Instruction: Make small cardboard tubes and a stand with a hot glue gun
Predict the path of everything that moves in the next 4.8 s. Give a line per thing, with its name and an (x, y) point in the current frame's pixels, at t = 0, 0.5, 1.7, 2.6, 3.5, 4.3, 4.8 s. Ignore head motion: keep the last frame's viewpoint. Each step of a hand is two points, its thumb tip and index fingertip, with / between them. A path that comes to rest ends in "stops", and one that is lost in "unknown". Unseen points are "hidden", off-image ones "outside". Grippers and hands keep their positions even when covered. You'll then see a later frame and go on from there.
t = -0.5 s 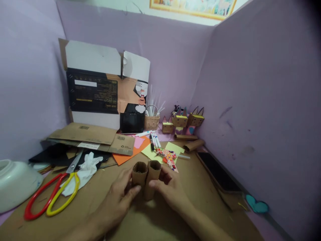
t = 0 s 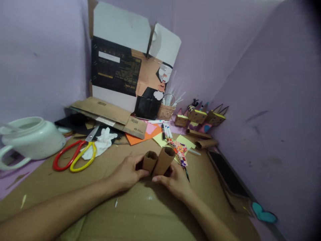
tall cardboard tube: (164, 163) (164, 167) (161, 156) (163, 156) (163, 157) (150, 144) (151, 143)
short cardboard tube: (148, 163) (147, 165) (149, 158) (150, 159) (150, 160) (145, 156) (148, 156)
left hand: (147, 173)/(153, 165) (146, 176)/(152, 167) (154, 165)/(158, 160) (154, 165)/(159, 155) (152, 169)/(157, 159) (144, 149)/(146, 156) (147, 151)/(148, 147)
right hand: (152, 178)/(154, 164) (151, 180)/(154, 176) (159, 162)/(153, 157) (160, 162)/(155, 153) (159, 162)/(157, 152) (151, 153)/(147, 143) (150, 158)/(147, 144)

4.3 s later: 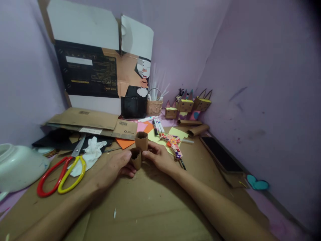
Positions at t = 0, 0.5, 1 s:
left hand: (134, 152)/(139, 158) (139, 152)/(140, 148) (142, 162)/(141, 145)
right hand: (143, 153)/(138, 144) (143, 159)/(137, 146) (136, 164)/(136, 145)

